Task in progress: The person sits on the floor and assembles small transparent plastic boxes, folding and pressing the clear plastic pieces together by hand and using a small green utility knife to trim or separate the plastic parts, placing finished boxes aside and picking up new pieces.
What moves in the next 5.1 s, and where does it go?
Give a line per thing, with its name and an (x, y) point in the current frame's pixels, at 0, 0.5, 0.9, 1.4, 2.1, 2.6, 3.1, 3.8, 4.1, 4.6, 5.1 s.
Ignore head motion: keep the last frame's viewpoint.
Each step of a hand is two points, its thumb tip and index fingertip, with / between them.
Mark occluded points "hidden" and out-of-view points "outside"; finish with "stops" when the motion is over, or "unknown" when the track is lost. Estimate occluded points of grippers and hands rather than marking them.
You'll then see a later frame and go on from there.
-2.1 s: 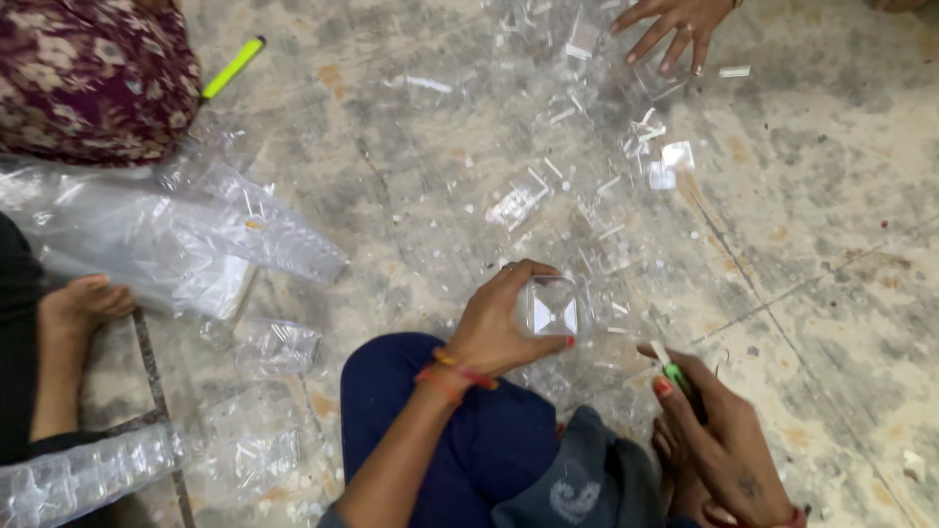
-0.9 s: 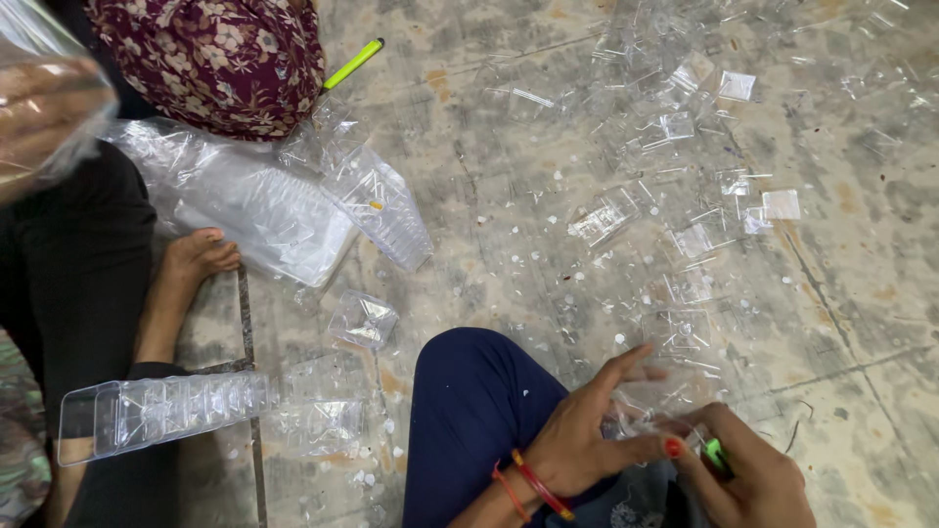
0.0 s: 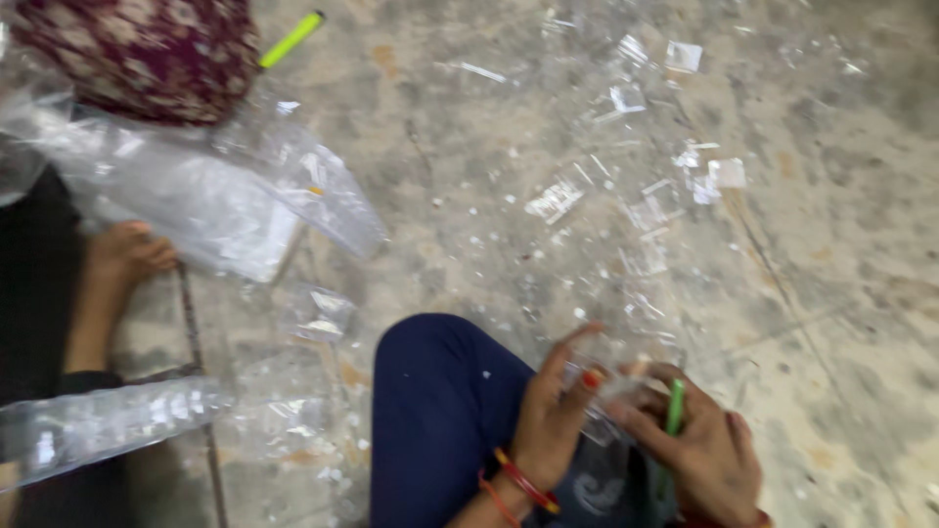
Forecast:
small green utility knife: (675, 408) (680, 413) (617, 410) (608, 406) (604, 414) (639, 411) (631, 410) (626, 390) (636, 390) (618, 387) (600, 395)
small clear plastic box: (616, 393) (581, 345) (573, 366) (569, 350) (566, 357) (583, 360) (579, 364) (588, 371) (587, 373) (602, 364) (602, 373)
left hand: (595, 372)/(603, 330) (560, 338)/(559, 300) (584, 362)/(562, 305) (572, 360)/(545, 301) (569, 357)/(545, 299) (594, 364)/(575, 306) (533, 317)/(590, 300) (558, 328)/(607, 312) (559, 329)/(613, 319) (569, 327)/(607, 316) (590, 328)/(619, 307)
right hand: (619, 417)/(631, 379) (630, 423)/(630, 367) (591, 418)/(610, 410) (586, 403)/(594, 408) (583, 403)/(592, 421) (587, 421)/(611, 391) (609, 411)/(615, 401) (635, 402)/(628, 379) (644, 398)/(636, 383) (621, 398)/(628, 385) (617, 402)/(611, 412)

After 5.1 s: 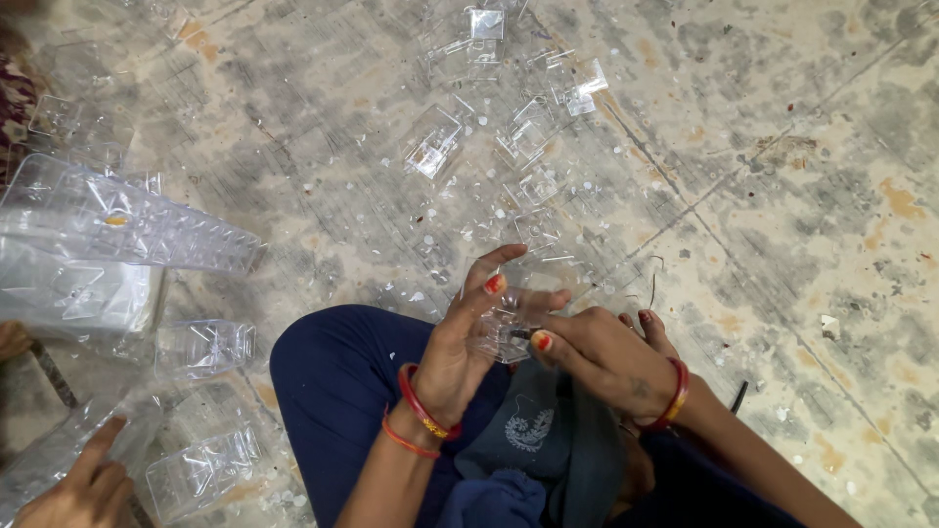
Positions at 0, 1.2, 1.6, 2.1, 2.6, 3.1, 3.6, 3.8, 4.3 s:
small green utility knife: (528, 334) (566, 335) (565, 349) (574, 349) (565, 348) (621, 316) (598, 332) stops
small clear plastic box: (516, 315) (506, 303) (519, 319) (524, 319) (502, 317) (517, 314) (568, 370) (567, 372) (556, 370)
left hand: (490, 275)/(519, 245) (501, 298)/(463, 259) (519, 314)/(506, 262) (509, 298)/(525, 265) (504, 304)/(475, 257) (551, 344)/(505, 271) (545, 391)/(548, 329) (540, 390)/(549, 326) (525, 384)/(541, 312)
right hand: (543, 336)/(543, 346) (513, 355)/(520, 333) (528, 353)/(535, 347) (542, 350)/(552, 359) (521, 366)/(527, 347) (583, 323)/(581, 284) (578, 345)/(565, 335) (580, 349)/(566, 335) (570, 346)/(564, 318)

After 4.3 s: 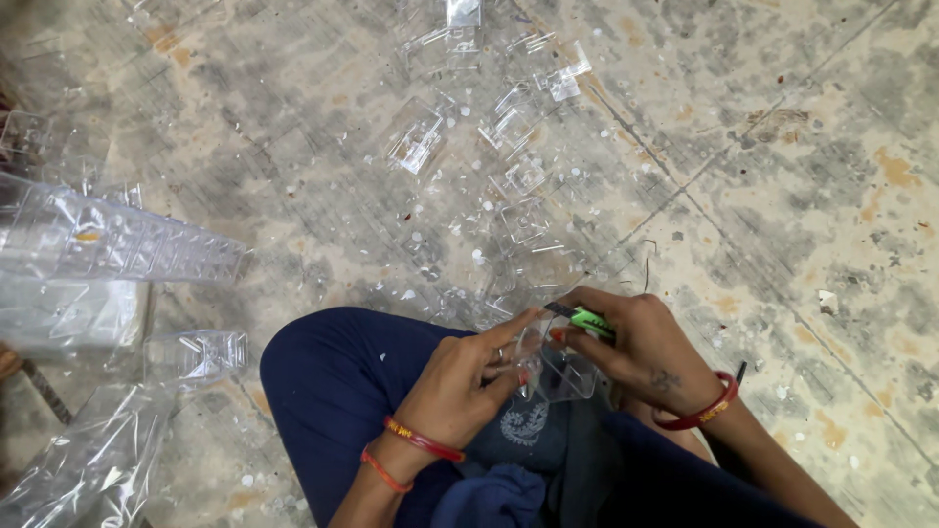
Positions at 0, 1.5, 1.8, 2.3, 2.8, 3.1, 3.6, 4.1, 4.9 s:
small green utility knife: (588, 321) (553, 322) (570, 311) (631, 272) (605, 265) (594, 282) (622, 264) (616, 294) (586, 286)
small clear plastic box: (527, 223) (527, 223) (527, 223) (525, 197) (544, 271) (544, 254) (557, 251) (532, 264) (535, 311)
left hand: (521, 377)/(534, 303) (248, 411)/(178, 380) (471, 263)/(445, 222) (531, 238)/(523, 173) (540, 314)/(546, 232) (542, 300)/(526, 223) (550, 294)/(518, 219) (500, 266)/(495, 231) (482, 271)/(538, 254)
right hand: (565, 336)/(558, 308) (569, 331)/(543, 314) (579, 318)/(554, 302) (642, 281)/(620, 274) (619, 259)/(607, 270) (608, 273)/(600, 290) (620, 267)/(596, 276) (570, 309)/(571, 278) (603, 266)/(586, 312)

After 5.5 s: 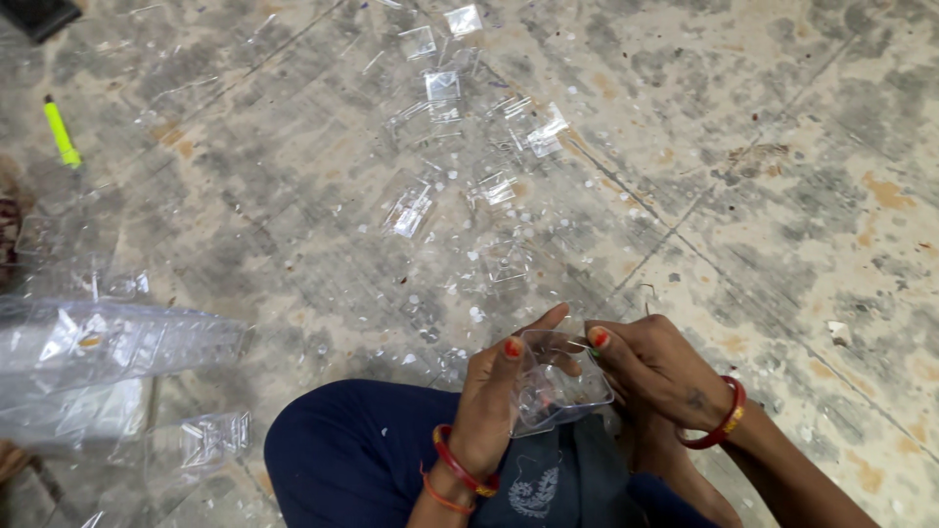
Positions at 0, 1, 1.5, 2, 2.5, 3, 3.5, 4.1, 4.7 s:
small green utility knife: (593, 348) (551, 354) (613, 325) (602, 317) (614, 328) (576, 317) (572, 340) (568, 353) (560, 364)
small clear plastic box: (558, 381) (507, 345) (433, 334) hidden hidden hidden hidden hidden hidden
small clear plastic box: (508, 261) (508, 261) (508, 261) (508, 261) (498, 274) (524, 342) stops
left hand: (511, 339)/(560, 315) (512, 316)/(492, 317) (454, 347)/(421, 323) (378, 401)/(330, 360) (473, 255)/(487, 253) (495, 305)/(513, 325) (478, 307)/(500, 311) (477, 304)/(492, 307) (473, 312)/(484, 309)
right hand: (597, 332)/(603, 368) (554, 355)/(569, 351) (617, 325)/(607, 331) (613, 328)/(604, 317) (600, 335)/(591, 333) (584, 317)/(590, 324) (583, 334)/(589, 349) (579, 340)/(583, 390) (564, 370)/(566, 408)

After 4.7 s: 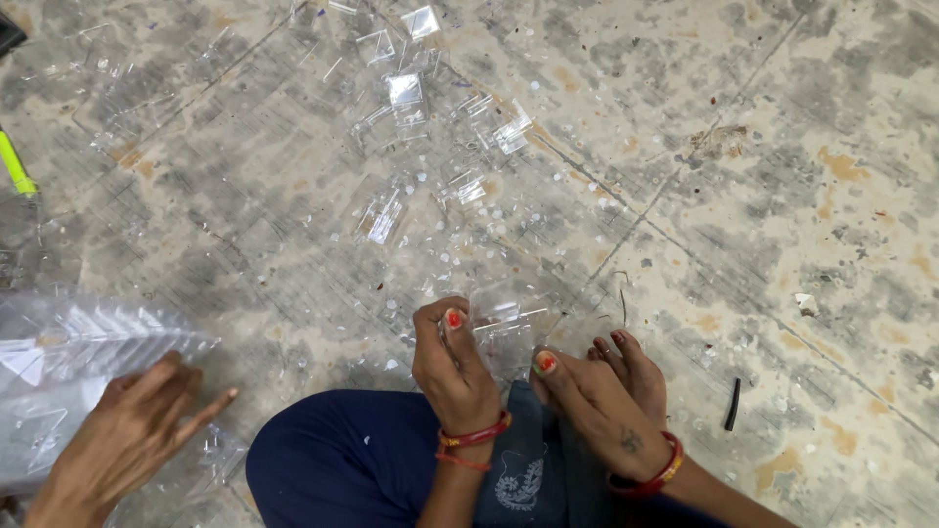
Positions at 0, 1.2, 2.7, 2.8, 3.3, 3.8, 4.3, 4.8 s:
small green utility knife: (541, 356) (547, 359) (582, 304) (610, 308) (814, 313) (729, 290) (590, 316) (588, 298)
small clear plastic box: hidden hidden (465, 326) (463, 299) (774, 307) (762, 316) (746, 328) (746, 328)
small clear plastic box: (380, 217) (380, 217) (380, 217) (380, 217) (380, 258) (468, 267) (572, 314) (542, 322)
left hand: (451, 312)/(462, 309) (143, 421)/(150, 356) (493, 346)/(461, 273) (501, 324)/(458, 255) (438, 268)/(368, 220) (466, 308)/(440, 247) (544, 360)/(526, 274) (540, 364)/(521, 268)
right hand: (545, 362)/(551, 400) (558, 361)/(564, 383) (585, 307)/(569, 310) (596, 318)/(584, 297) (740, 316)/(791, 286) (706, 295)/(711, 274) (547, 374)/(533, 286) (605, 292)/(597, 311)

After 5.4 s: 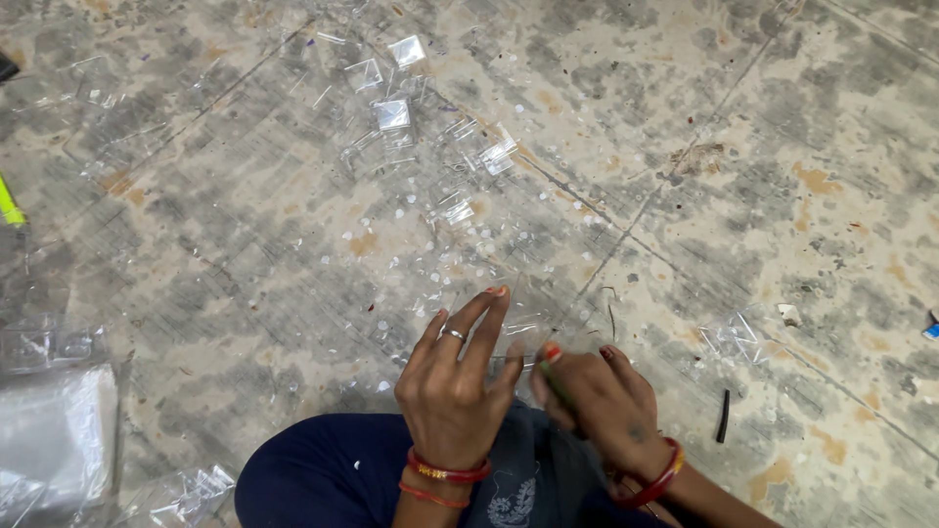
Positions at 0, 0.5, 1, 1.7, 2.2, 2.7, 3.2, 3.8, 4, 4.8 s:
small green utility knife: (553, 381) (539, 319) (614, 308) (594, 318) (535, 349) (535, 369) (538, 378) (530, 329) (519, 359) (605, 314)
small clear plastic box: hidden hidden (474, 386) (467, 364) (508, 388) (491, 367) (502, 353) (508, 359) (493, 372) hidden
left hand: (512, 343)/(498, 290) (515, 352)/(502, 302) (162, 497)/(71, 521) (493, 383)/(449, 326) (502, 434)/(476, 335) (502, 401)/(462, 323) (509, 381)/(449, 320) (521, 388)/(478, 340) (515, 387)/(456, 336) (463, 243)/(407, 191)
right hand: (558, 357)/(552, 393) (557, 318)/(569, 361) (624, 310)/(622, 358) (607, 324)/(585, 325) (542, 347)/(547, 357) (545, 366)/(552, 376) (550, 358)/(545, 380) (539, 329)/(542, 350) (532, 353)/(538, 366) (616, 321)/(601, 304)

